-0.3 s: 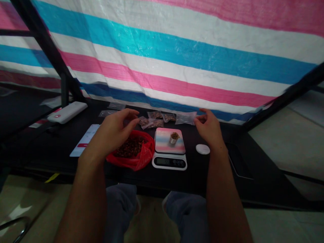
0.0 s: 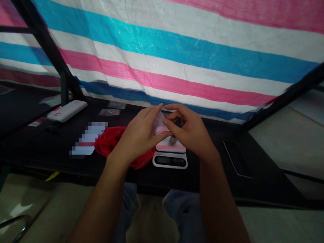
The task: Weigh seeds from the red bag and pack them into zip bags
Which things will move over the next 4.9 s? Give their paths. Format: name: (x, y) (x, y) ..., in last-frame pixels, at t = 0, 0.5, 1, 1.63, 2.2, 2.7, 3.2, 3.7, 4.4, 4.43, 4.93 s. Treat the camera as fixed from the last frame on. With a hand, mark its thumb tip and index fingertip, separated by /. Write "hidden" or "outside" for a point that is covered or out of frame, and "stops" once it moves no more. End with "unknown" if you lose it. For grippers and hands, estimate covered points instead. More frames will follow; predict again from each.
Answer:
small clear measuring cup: (173, 140) (173, 140) (178, 136) (177, 134) (177, 129) (179, 129) (172, 136) (168, 138) stops
small clear zip bag: (161, 122) (160, 130) (163, 136) (164, 135) (166, 133) (154, 122) (152, 120) (178, 118) (173, 121) stops
left hand: (170, 131)/(167, 107) (167, 133)/(167, 122) (164, 142)/(167, 131) (171, 142)/(171, 122) (172, 140)/(173, 115) (160, 126)/(163, 116) (158, 123)/(158, 112) (140, 122)/(134, 109) (122, 121)/(121, 128) (122, 121)/(121, 127) (127, 124)/(127, 123)
right hand: (166, 120)/(163, 109) (182, 129)/(178, 122) (175, 143)/(173, 136) (175, 141)/(170, 132) (174, 133)/(171, 124) (177, 132)/(175, 121) (168, 139)/(168, 126) (181, 120)/(180, 119) (136, 148)/(132, 149) (136, 149)/(133, 151) (130, 148)/(127, 146)

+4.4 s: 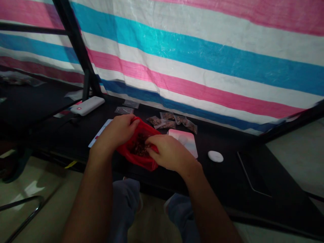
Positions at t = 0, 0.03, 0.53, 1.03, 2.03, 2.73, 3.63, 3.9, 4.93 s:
left hand: (138, 120)/(136, 127) (138, 120)/(137, 126) (142, 124)/(141, 123) (142, 151)/(148, 146) (142, 147)/(151, 143) (147, 142)/(151, 139) (147, 139)/(150, 136) (146, 137)/(150, 133) (140, 140)/(144, 140)
right hand: (150, 148)/(146, 149) (150, 149)/(147, 151) (144, 147)/(141, 145) (147, 147)/(143, 147) (156, 136)/(152, 135) (182, 137)/(178, 135) (185, 140)/(179, 137) (186, 141)/(179, 136) (179, 138)/(175, 137)

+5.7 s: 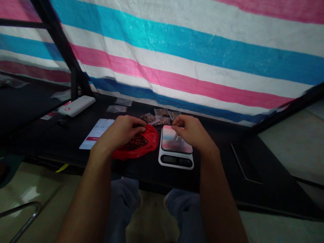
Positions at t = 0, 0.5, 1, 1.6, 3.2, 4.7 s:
left hand: (144, 128)/(148, 126) (181, 132)/(185, 134) (181, 132)/(185, 134) (177, 126)/(185, 124) unknown
right hand: (175, 128)/(173, 128) (189, 124)/(185, 123) (192, 124)/(188, 121) (192, 123)/(187, 121) (166, 128)/(159, 127) (140, 146)/(139, 145)

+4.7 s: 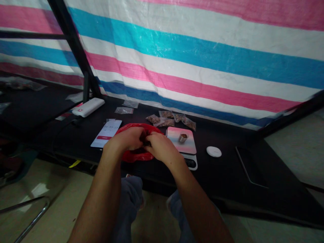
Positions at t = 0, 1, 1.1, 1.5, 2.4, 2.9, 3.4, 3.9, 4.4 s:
left hand: (142, 145)/(145, 143) (141, 144)/(146, 144) (142, 143)/(145, 143) (141, 141)/(145, 142) (143, 136)/(146, 138) (144, 138)/(146, 141) (161, 134)/(161, 135) (184, 130)/(188, 133) (184, 132)/(188, 135)
right hand: (146, 146)/(145, 145) (158, 136)/(152, 135) (167, 132)/(162, 129) (185, 134)/(182, 134) (185, 135)/(180, 128) (188, 128)/(183, 124) (193, 129)/(188, 128) (193, 130)/(187, 128) (192, 132)/(187, 132)

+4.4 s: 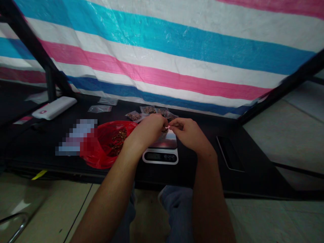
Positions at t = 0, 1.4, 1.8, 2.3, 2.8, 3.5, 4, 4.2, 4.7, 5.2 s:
red plastic bag of seeds: (109, 143) (109, 143) (109, 143) (109, 143) (114, 144) (117, 144) (119, 141) (115, 138) stops
left hand: (164, 127)/(168, 129) (163, 126)/(166, 125) (154, 133)/(156, 131) (165, 125)/(166, 125) (126, 132)/(134, 126) (128, 119)/(130, 120) (120, 133)/(124, 136) (121, 147)/(124, 144) (134, 153)/(140, 135) (125, 130)/(128, 126)
right hand: (171, 127)/(166, 127) (169, 125)/(167, 122) (170, 123)/(167, 120) (171, 123)/(168, 121) (137, 139)/(130, 141) (128, 143)/(125, 146) (128, 137)/(124, 139) (133, 133)/(131, 134) (164, 124)/(163, 124) (162, 127)/(161, 128)

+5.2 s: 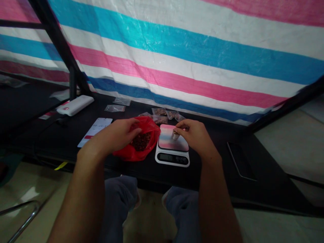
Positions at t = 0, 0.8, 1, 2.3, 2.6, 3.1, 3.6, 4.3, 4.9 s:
small clear zip bag: (180, 117) (179, 117) (180, 115) (210, 127) (206, 124) (169, 119) (163, 127) (168, 130) (169, 132)
left hand: (142, 130)/(143, 127) (152, 121)/(155, 121) (163, 126)/(168, 126) (179, 126)/(183, 127) (191, 136)/(191, 111) (174, 125)/(171, 117) (168, 136)/(165, 126) (170, 138)/(168, 127) (175, 140)/(170, 133)
right hand: (176, 129)/(174, 131) (178, 123)/(175, 112) (179, 120)/(178, 111) (202, 125)/(205, 111) (189, 127)/(191, 110) (188, 136)/(187, 138) (182, 128)/(178, 131) (176, 138)/(176, 131) (175, 137)/(169, 128)

